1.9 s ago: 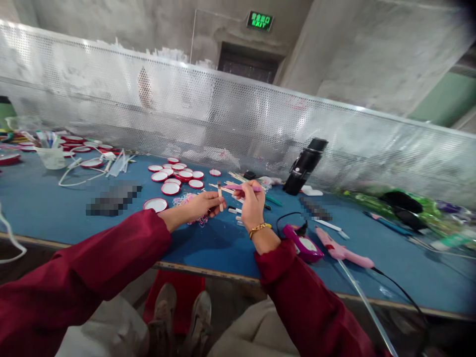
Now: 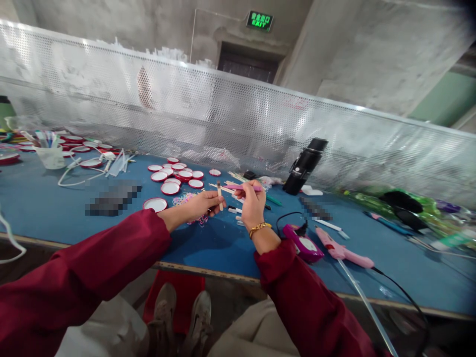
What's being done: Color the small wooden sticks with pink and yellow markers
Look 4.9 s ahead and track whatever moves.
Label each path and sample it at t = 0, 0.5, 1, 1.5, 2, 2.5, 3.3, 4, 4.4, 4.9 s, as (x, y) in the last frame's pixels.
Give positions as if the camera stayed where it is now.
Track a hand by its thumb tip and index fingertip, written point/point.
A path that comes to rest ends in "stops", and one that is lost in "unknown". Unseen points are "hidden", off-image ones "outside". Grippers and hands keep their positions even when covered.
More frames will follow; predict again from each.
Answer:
small wooden stick: (220, 195) (220, 196) (220, 196) (220, 196) (220, 196) (219, 195) (219, 191) (220, 193) (217, 191) (211, 185)
pink marker: (244, 187) (239, 188) (243, 188) (241, 187) (242, 187) (242, 187) (237, 190) (236, 190) (262, 182) (238, 203)
left hand: (226, 197)/(223, 207) (227, 198)/(223, 208) (227, 197)/(223, 207) (227, 198)/(223, 208) (227, 198)/(223, 208) (227, 197)/(223, 206) (226, 199)/(223, 204) (223, 198)/(223, 201) (222, 196)/(224, 194) (216, 193)/(216, 192)
right hand: (244, 183)/(242, 190) (241, 182)/(239, 190) (242, 183)/(241, 190) (242, 182)/(241, 190) (243, 182)/(241, 190) (244, 183)/(242, 190) (223, 191)/(228, 186) (223, 190)/(228, 186) (248, 182)/(252, 180) (236, 209)/(232, 204)

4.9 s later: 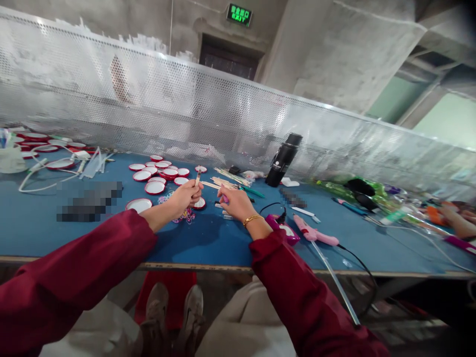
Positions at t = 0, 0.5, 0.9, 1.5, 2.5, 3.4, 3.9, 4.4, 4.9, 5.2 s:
small wooden stick: (197, 181) (195, 182) (195, 183) (188, 178) (199, 179) (193, 179) (192, 178) (199, 181) (209, 184) (194, 175)
pink marker: (224, 197) (222, 197) (225, 183) (229, 182) (222, 188) (230, 200) stops
yellow marker: (235, 213) (235, 213) (235, 213) (235, 213) (235, 213) (235, 213) (237, 188) (222, 188) (230, 182) (275, 170)
left hand: (202, 190)/(203, 188) (208, 188)/(206, 190) (211, 190)/(206, 195) (202, 183)/(198, 185) (209, 187)/(208, 192) (202, 184)/(204, 184) (202, 181)/(203, 184) (208, 188)/(202, 195) (216, 190)/(212, 198) (206, 180)/(205, 189)
right hand: (223, 204)/(219, 199) (218, 204)/(219, 196) (214, 192)/(217, 183) (238, 178)/(230, 180) (225, 186)/(223, 185) (240, 210)/(239, 209) (232, 191)/(233, 190) (219, 191)/(221, 186) (229, 176)/(222, 183) (274, 162)/(265, 170)

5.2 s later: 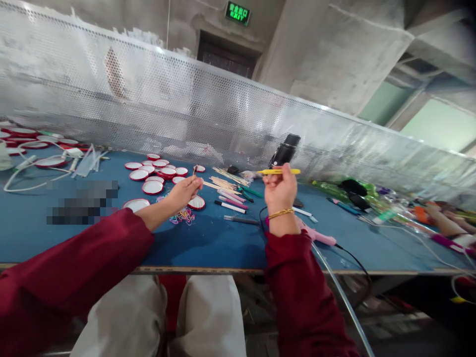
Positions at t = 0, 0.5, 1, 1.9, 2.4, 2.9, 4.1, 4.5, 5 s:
small wooden stick: (194, 176) (203, 182) (199, 181) (204, 188) stops
yellow marker: (280, 172) (229, 180) (228, 196) (227, 196) (224, 195) (227, 194) (227, 194) (227, 194) (231, 194)
left hand: (207, 181)/(205, 190) (212, 186)/(207, 197) (205, 183)/(207, 189) (213, 193)/(207, 202) stops
right hand: (276, 162)/(267, 171) (211, 191)/(220, 180) (224, 202)/(223, 195) (219, 190)/(220, 195) (216, 192)/(217, 194) (219, 191)/(220, 193) stops

